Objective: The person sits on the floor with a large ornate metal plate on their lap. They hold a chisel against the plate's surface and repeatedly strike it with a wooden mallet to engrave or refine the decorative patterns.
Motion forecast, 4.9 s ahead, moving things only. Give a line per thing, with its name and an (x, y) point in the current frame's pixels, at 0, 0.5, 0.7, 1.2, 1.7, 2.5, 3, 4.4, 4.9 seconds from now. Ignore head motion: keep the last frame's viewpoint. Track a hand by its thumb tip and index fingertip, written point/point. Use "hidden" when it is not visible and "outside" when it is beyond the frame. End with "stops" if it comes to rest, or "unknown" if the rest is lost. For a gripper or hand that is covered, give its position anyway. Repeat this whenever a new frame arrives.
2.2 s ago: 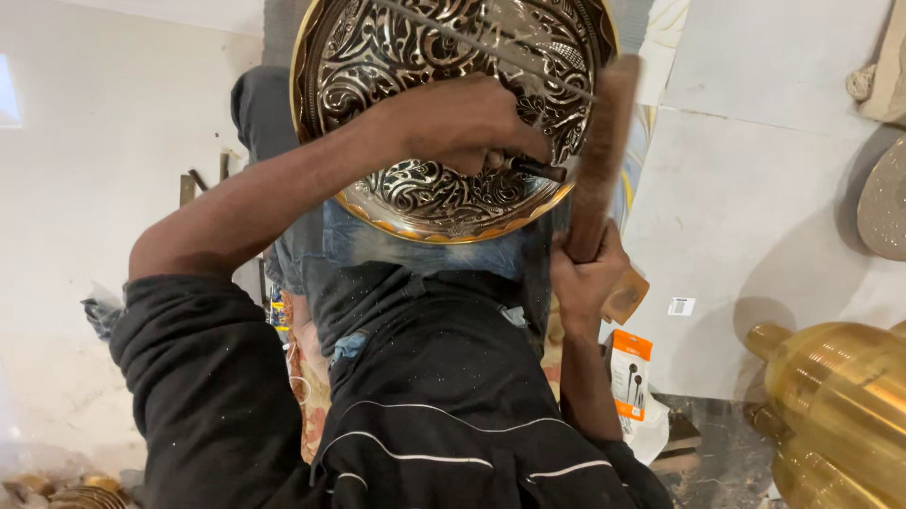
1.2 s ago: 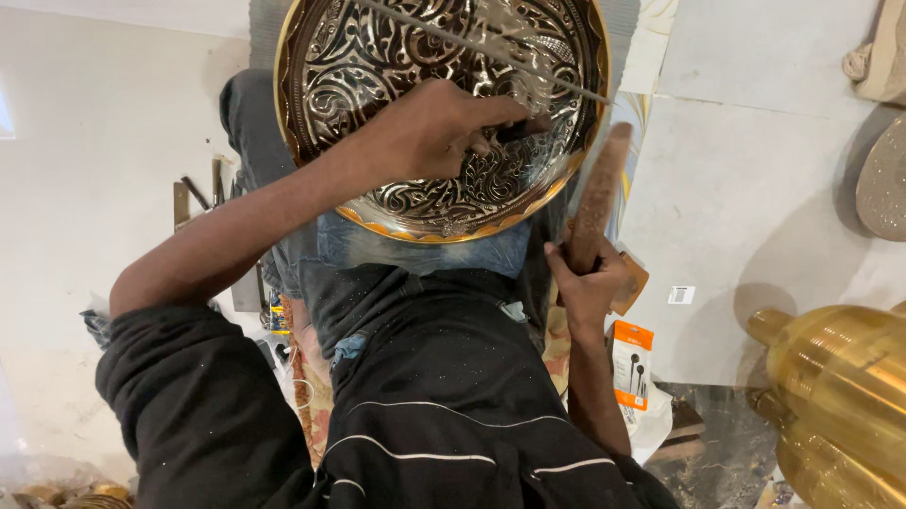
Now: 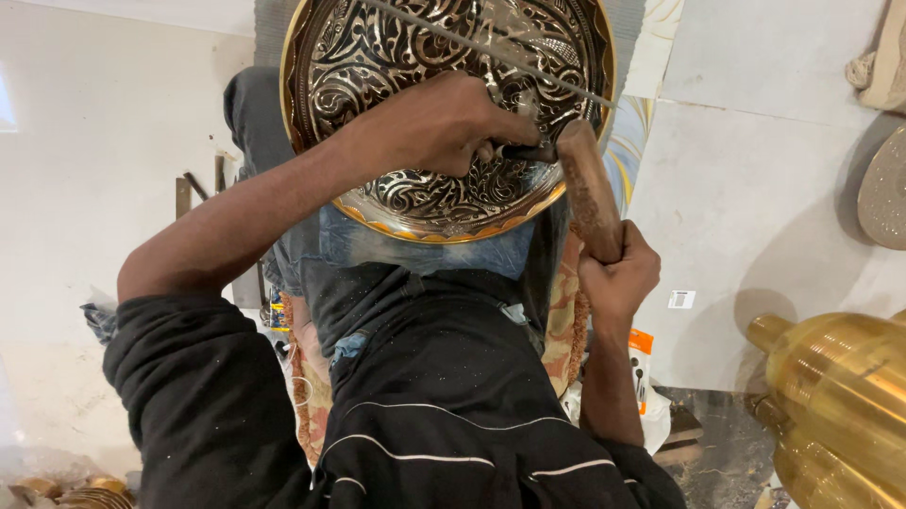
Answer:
wooden mallet stick: (592, 195) (623, 208) (614, 201) (656, 228) (584, 197) (657, 252) (677, 249) (606, 190) (609, 189)
right hand: (591, 245)/(601, 246) (588, 236)/(600, 237) (590, 237)/(601, 244) (594, 232)/(617, 234) (577, 238)/(589, 247) (581, 228)/(593, 239) (594, 228)/(612, 236) (583, 226)/(601, 236) (577, 220)/(588, 235)

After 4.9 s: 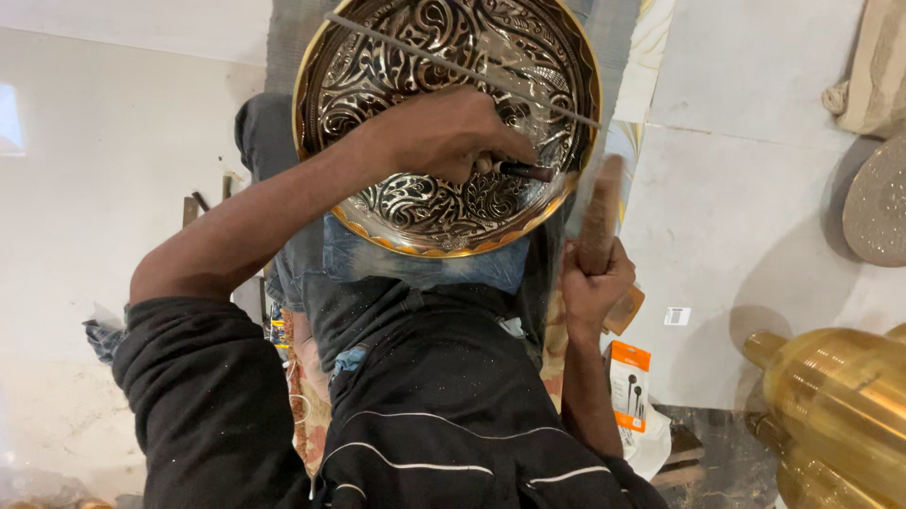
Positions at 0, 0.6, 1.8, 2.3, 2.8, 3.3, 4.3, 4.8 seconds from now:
wooden mallet stick: (600, 219) (578, 213) (575, 213) (605, 206) (659, 228) (594, 191) (601, 195) (630, 198)
small dark metal chisel: (520, 170) (519, 164) (525, 166) (524, 160) (521, 157) (525, 154) stops
left hand: (478, 165)/(534, 162) (475, 157)/(537, 155) (478, 160)/(547, 157) (473, 158)/(545, 153) (475, 151)/(543, 152) (482, 148)/(543, 145) (478, 147)/(544, 144) (475, 147)/(538, 138)
right hand: (571, 247)/(581, 261) (572, 257)/(580, 254) (580, 260)/(592, 254) (595, 242)/(612, 249) (599, 230)/(604, 233) (600, 248)/(615, 240) (599, 237)/(612, 232) (604, 226)/(617, 228)

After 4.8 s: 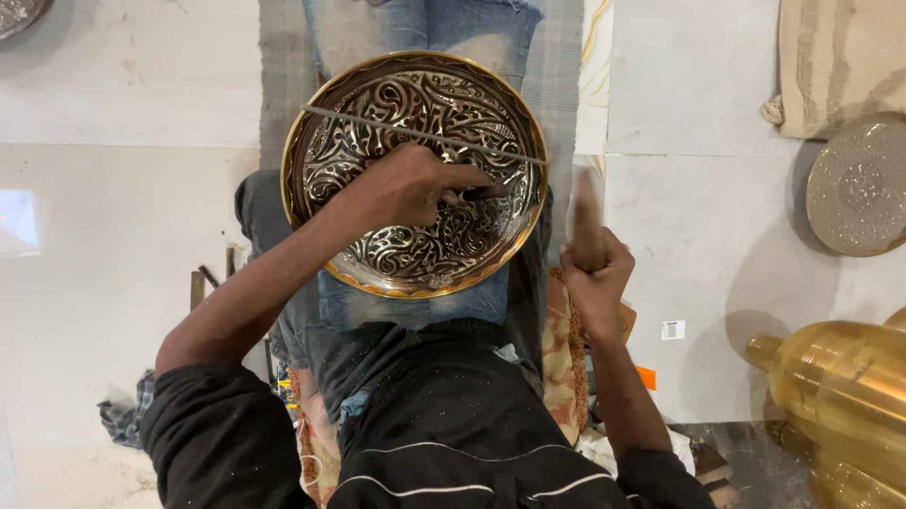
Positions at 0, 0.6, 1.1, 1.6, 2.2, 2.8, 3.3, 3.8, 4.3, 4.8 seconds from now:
wooden mallet stick: (586, 223) (574, 221) (612, 277) (527, 149) (474, 104) (461, 154) (466, 146) (456, 142) (462, 128) (461, 118)
small dark metal chisel: (480, 194) (483, 191) (444, 155) (461, 168) (460, 168) hidden hidden hidden (460, 174) (460, 174)
left hand: (437, 198)/(490, 182) (441, 198)/(487, 185) (452, 181)/(450, 142) (435, 192)/(452, 158) (436, 190)/(452, 158) (438, 189)/(454, 163) (438, 185)/(454, 158) stops
right hand: (568, 251)/(580, 252) (564, 263)/(572, 254) (501, 279)/(522, 274) (535, 244)/(554, 223) (560, 209)/(572, 189) (581, 219)/(579, 184) (583, 214)/(585, 182) (567, 213)/(579, 182) (569, 212)/(573, 175) (558, 218)/(564, 181)

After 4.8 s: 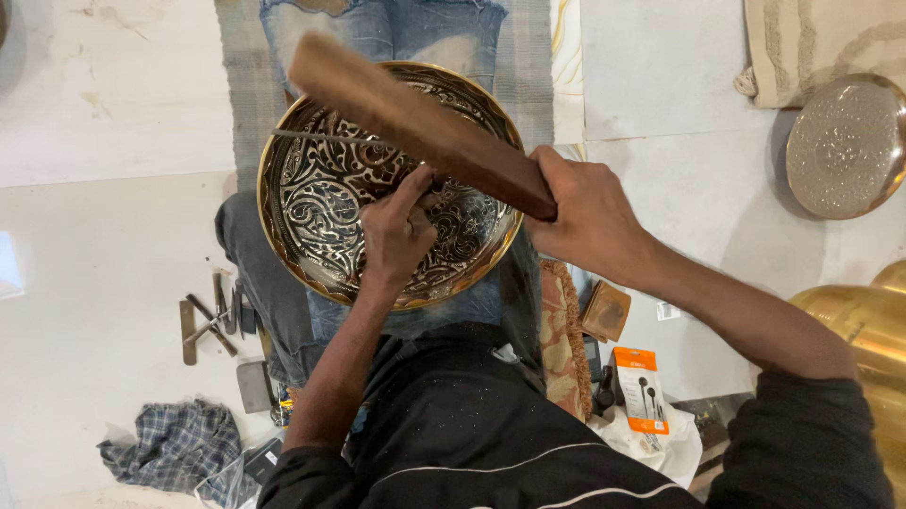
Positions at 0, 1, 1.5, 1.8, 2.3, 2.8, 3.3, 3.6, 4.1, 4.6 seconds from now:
wooden mallet stick: (428, 127) (432, 130) (464, 91) (440, 112) (445, 106) (441, 139) (431, 127) (421, 149) (415, 162) (420, 156)
right hand: (536, 219)/(538, 181) (543, 208)/(543, 177) (528, 193)/(544, 171) (539, 204)/(548, 172) (541, 203)/(551, 174) (538, 218)/(536, 187) (513, 205)/(515, 166) (543, 213)/(547, 176) (539, 223)/(541, 184) (539, 218)/(537, 180)

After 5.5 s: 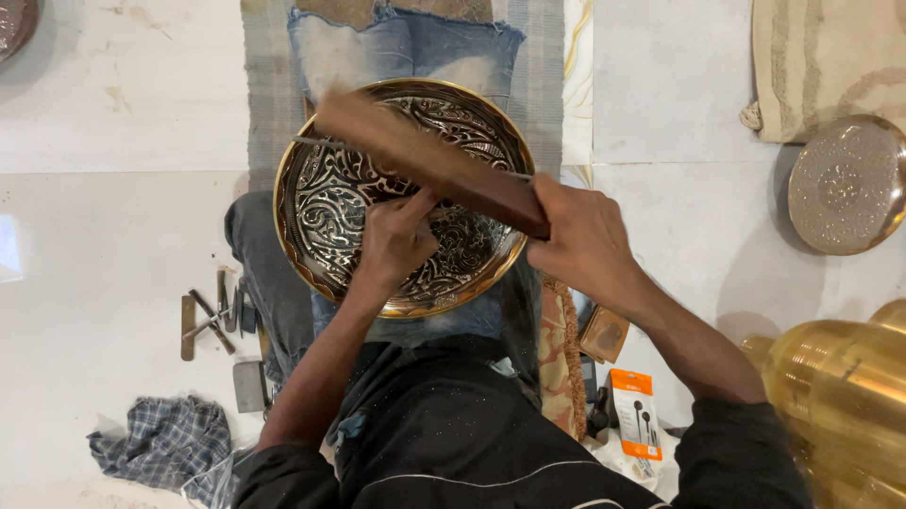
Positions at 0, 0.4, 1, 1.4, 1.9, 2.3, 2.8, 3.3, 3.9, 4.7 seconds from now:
wooden mallet stick: (436, 164) (485, 118) (452, 149) (452, 158) (459, 156) (551, 110) (547, 112) (509, 173) (621, 164) (541, 229)
small dark metal chisel: hidden (455, 187) (449, 197) (449, 201) (452, 199) (458, 198) (459, 199) (420, 183) (188, 248) (371, 211)
left hand: (419, 221)/(446, 171) (418, 226)/(447, 176) (417, 219)/(450, 179) (419, 226)/(451, 179) (421, 227)/(456, 177) (421, 222)/(457, 181) (422, 220)/(464, 184) (394, 203)/(413, 168) (215, 243)/(182, 228) (387, 240)/(377, 204)
right hand: (538, 239)/(543, 210) (527, 218)/(533, 195) (529, 225)/(536, 200) (535, 239)/(541, 214) (528, 235)/(532, 209) (533, 211)/(546, 196) (533, 213)/(549, 202) (521, 256)/(536, 247) (529, 234)/(540, 227) (504, 290)/(524, 274)

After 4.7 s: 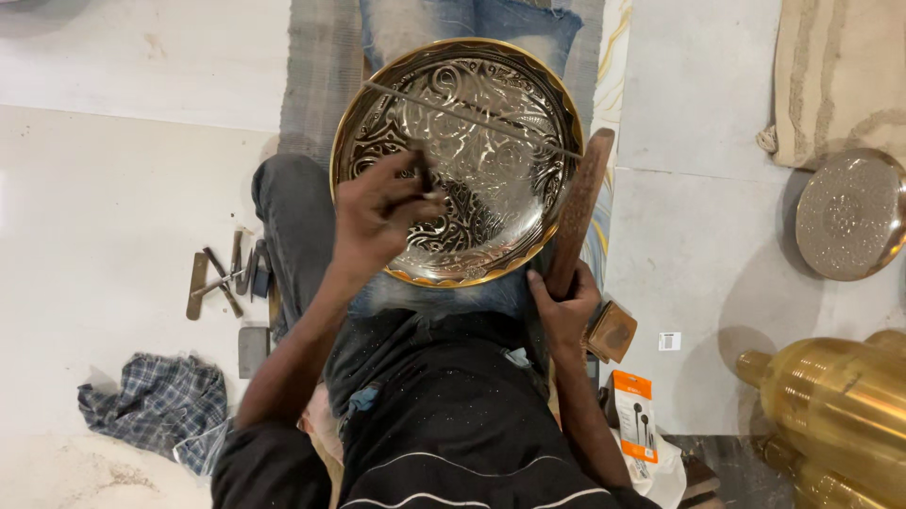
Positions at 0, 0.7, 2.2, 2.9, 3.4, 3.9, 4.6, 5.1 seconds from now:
wooden mallet stick: (578, 215) (579, 265) (601, 282) (620, 295) (570, 278) (579, 276) (599, 282) (626, 294)
small dark metal chisel: (422, 170) (519, 233) stops
left hand: (433, 202)/(430, 162) (483, 242)/(539, 227) (491, 240)/(550, 233) (488, 238)/(549, 233) (494, 231)/(546, 229) (493, 231)/(553, 232) (494, 230)/(552, 228) (490, 236)/(547, 232)
right hand: (533, 273)/(555, 260) (545, 302)/(559, 306) (572, 313)/(581, 307) (570, 314)/(575, 316) (571, 319)/(584, 303) (572, 312)/(585, 312) (574, 298)/(584, 302) (583, 302)/(589, 303)

